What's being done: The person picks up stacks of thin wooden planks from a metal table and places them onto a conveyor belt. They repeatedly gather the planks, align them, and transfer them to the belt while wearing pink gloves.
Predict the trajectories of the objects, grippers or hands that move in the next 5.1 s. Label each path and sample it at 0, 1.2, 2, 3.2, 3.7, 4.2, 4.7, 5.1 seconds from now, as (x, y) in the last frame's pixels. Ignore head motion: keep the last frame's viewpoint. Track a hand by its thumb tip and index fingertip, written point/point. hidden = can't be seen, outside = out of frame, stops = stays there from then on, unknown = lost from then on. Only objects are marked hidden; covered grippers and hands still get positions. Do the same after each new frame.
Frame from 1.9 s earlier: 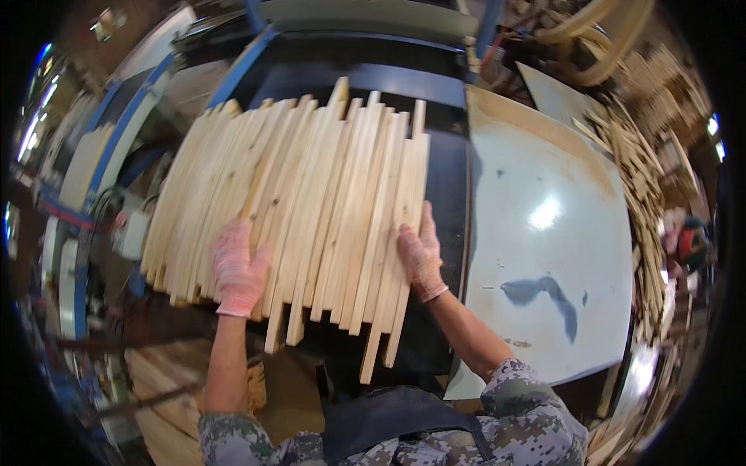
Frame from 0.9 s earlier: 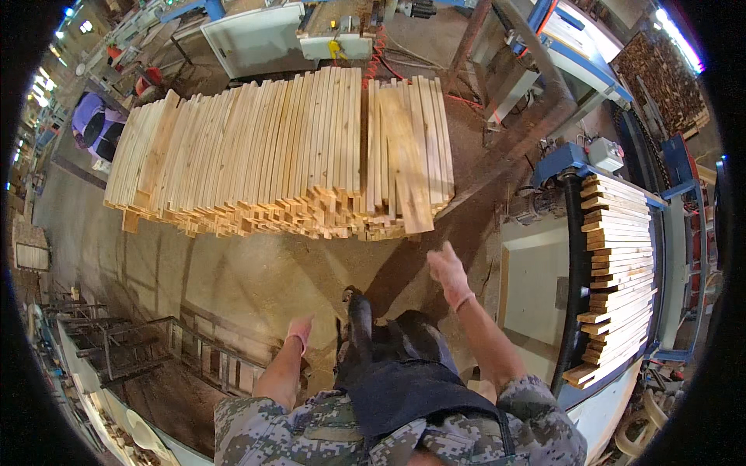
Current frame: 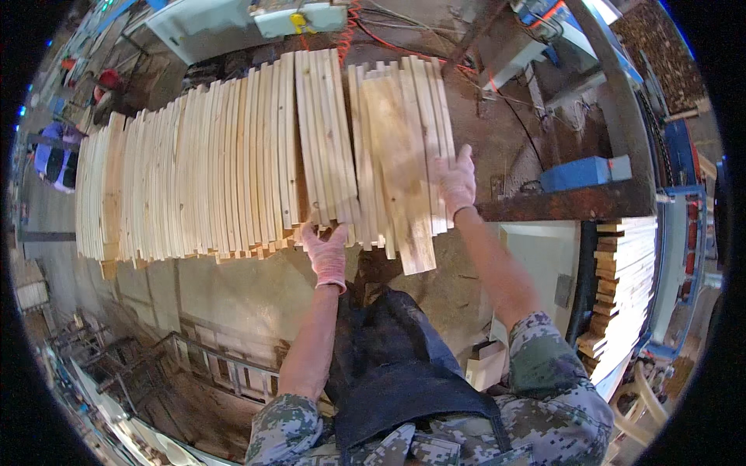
bundle of thin wooden planks: (375, 151) (372, 168) (378, 225) (489, 365) (570, 414) (564, 408) (580, 401) (587, 398)
wide wooden board: (399, 172) (393, 197) (396, 256) (463, 377) (550, 429) (545, 420) (558, 417) (568, 417)
left hand: (341, 228)/(313, 220) (316, 242)/(306, 233) (312, 269)/(316, 264) (351, 353)/(361, 325) (551, 412)/(565, 388) (574, 397)/(575, 382) (573, 401)/(593, 374) (585, 394)/(582, 384)
right hand: (438, 161)/(462, 147) (428, 231)/(450, 209) (447, 276)/(441, 276) (507, 388)/(519, 352) (559, 445)/(561, 434) (555, 431)/(550, 426) (567, 426)/(569, 433) (577, 421)/(571, 424)

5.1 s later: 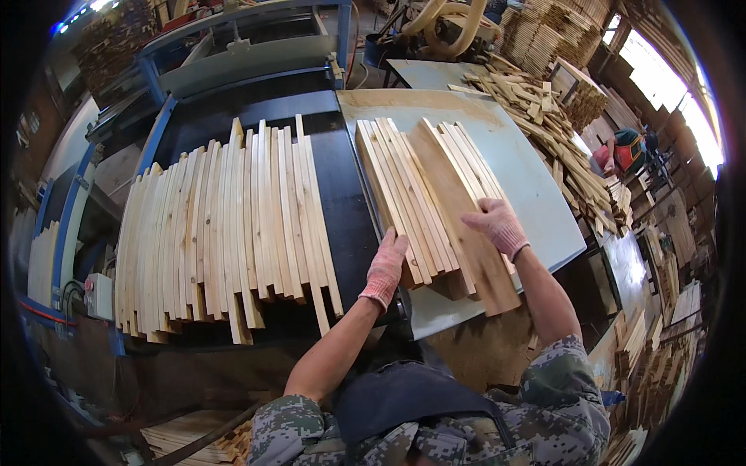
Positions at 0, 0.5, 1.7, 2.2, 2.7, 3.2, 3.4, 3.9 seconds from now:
row of thin wooden planks: (224, 227) (224, 227) (224, 227) (224, 227) (224, 227) (212, 235) (216, 222) (421, 106)
bundle of thin wooden planks: (425, 200) (437, 206) (474, 200) (474, 200) (468, 197) (444, 199) stops
wide wooden board: (464, 216) hidden (420, 189) stops
left hand: (404, 235)/(397, 227) (401, 248)/(391, 223) (394, 284)/(359, 249) (380, 285)/(366, 244) (341, 286)/(318, 249) (114, 293)/(88, 291) (110, 300)/(88, 299) (180, 351)/(205, 337)
right hand: (465, 218)/(473, 216) (380, 225)/(394, 193) (372, 213)/(384, 212) (375, 202)/(384, 208) (420, 201)/(415, 176) (376, 202)/(379, 195) (363, 196)/(369, 204) (347, 205)/(364, 198)

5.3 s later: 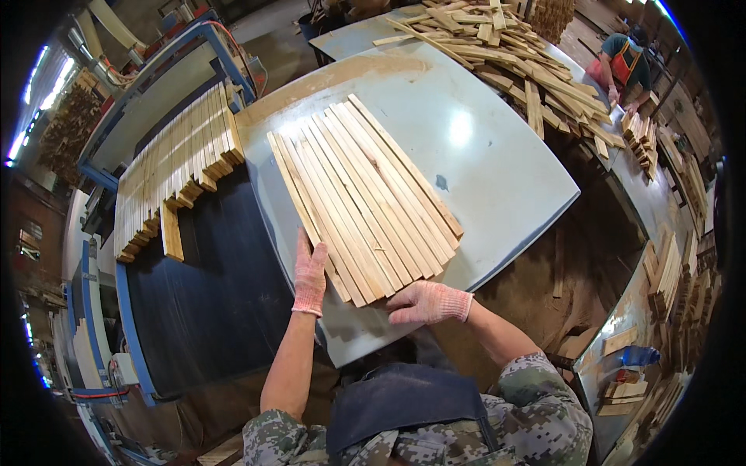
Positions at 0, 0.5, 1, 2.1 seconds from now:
bundle of thin wooden planks: (364, 200) (355, 213) (314, 222) (312, 228)
left hand: (322, 244)/(306, 227) (287, 248)/(285, 232) (309, 246)/(287, 231) (409, 367)/(380, 359)
right hand: (395, 323)/(387, 307) (386, 161)/(400, 149) (355, 186)/(376, 194) (354, 189)/(350, 200)

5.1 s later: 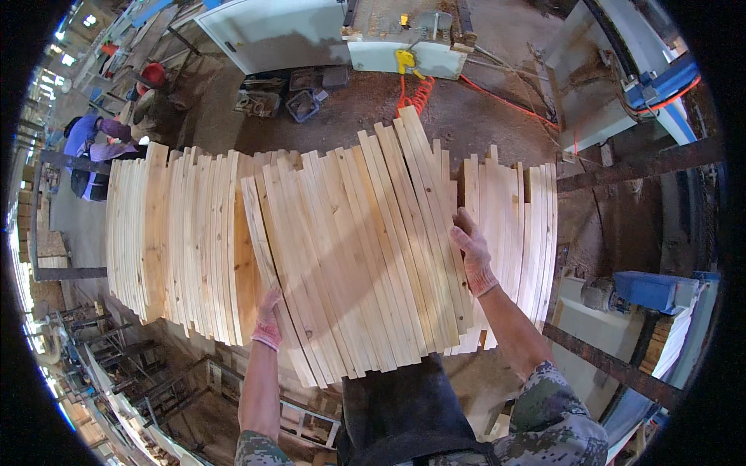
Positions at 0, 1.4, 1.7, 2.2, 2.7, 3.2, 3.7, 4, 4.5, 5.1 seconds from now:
bundle of thin wooden planks: (356, 250) (604, 386) (629, 413) (626, 393) (667, 321) (667, 323) (667, 305) stops
bundle of uneven wooden planks: (511, 239) (511, 239) (511, 239) (511, 239) (511, 239) (511, 239) (511, 239) (511, 239) (511, 239) (468, 133)
left hand: (279, 289)/(286, 280) (460, 352)/(467, 326) (615, 373)/(610, 364) (648, 359)/(637, 358) (673, 299)/(684, 272) (672, 286)/(683, 265) (553, 325)/(555, 318) (463, 300)/(455, 289) (416, 221)/(401, 222) (437, 223)/(419, 226)
right hand: (454, 229)/(459, 211) (602, 432)/(620, 394) (608, 440)/(616, 421) (592, 430)/(592, 427) (643, 368)/(641, 364) (658, 362)/(648, 360) (579, 378)/(576, 368) (548, 342)/(543, 332) (512, 207)/(518, 199) (518, 156)/(530, 159)

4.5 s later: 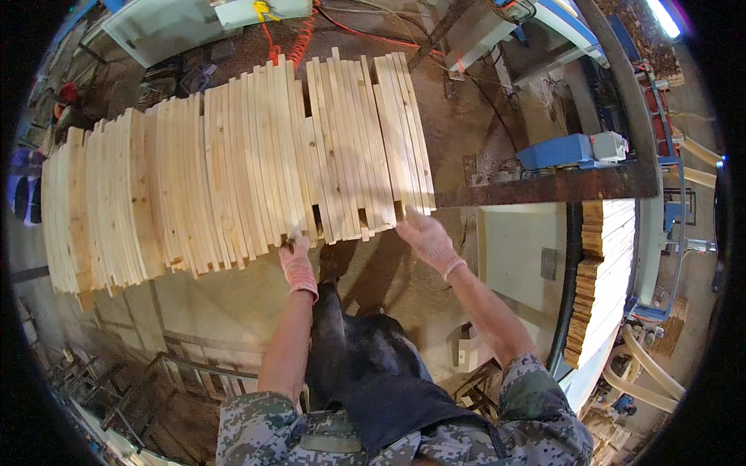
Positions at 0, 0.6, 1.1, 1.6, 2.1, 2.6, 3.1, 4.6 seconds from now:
bundle of uneven wooden planks: (361, 146) (349, 140) (351, 149) (353, 159) (355, 161) (361, 161) (363, 222) (380, 336)
left hand: (303, 239)/(290, 238) (321, 244)/(305, 246) (323, 242)/(288, 246) (317, 250)/(291, 247) (308, 260)/(293, 250) (310, 248)/(279, 242) (318, 312)/(297, 306) (281, 380)/(283, 373)
right hand: (398, 225)/(411, 208) (413, 154)/(431, 153) (409, 141)/(423, 153) (405, 153)/(419, 162) (397, 199)/(424, 172) (413, 215)/(418, 215) (420, 282)/(426, 273) (435, 352)/(426, 331)

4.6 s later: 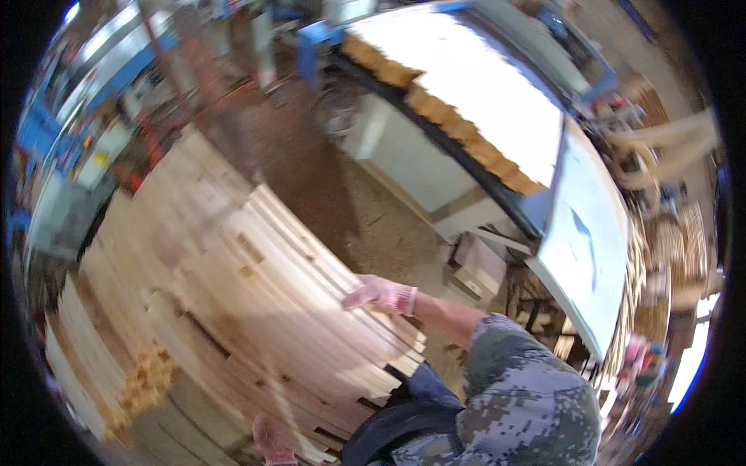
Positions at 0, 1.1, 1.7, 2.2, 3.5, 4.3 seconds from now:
bundle of thin wooden planks: (490, 116) (490, 116) (490, 116) (490, 116) (490, 116) (474, 89)
bundle of uneven wooden planks: (280, 320) (567, 250) (573, 215) (574, 214) (586, 216) (584, 211)
left hand: (265, 418)/(266, 411) (538, 239)/(525, 222) (548, 200)/(529, 181) (537, 196)/(536, 155) (485, 117)/(477, 86) (320, 11)/outside
right hand: (344, 303)/(335, 292) (582, 290)/(573, 287) (591, 241)/(584, 251) (590, 242)/(583, 247) (552, 204)/(559, 187) (542, 166)/(537, 169)

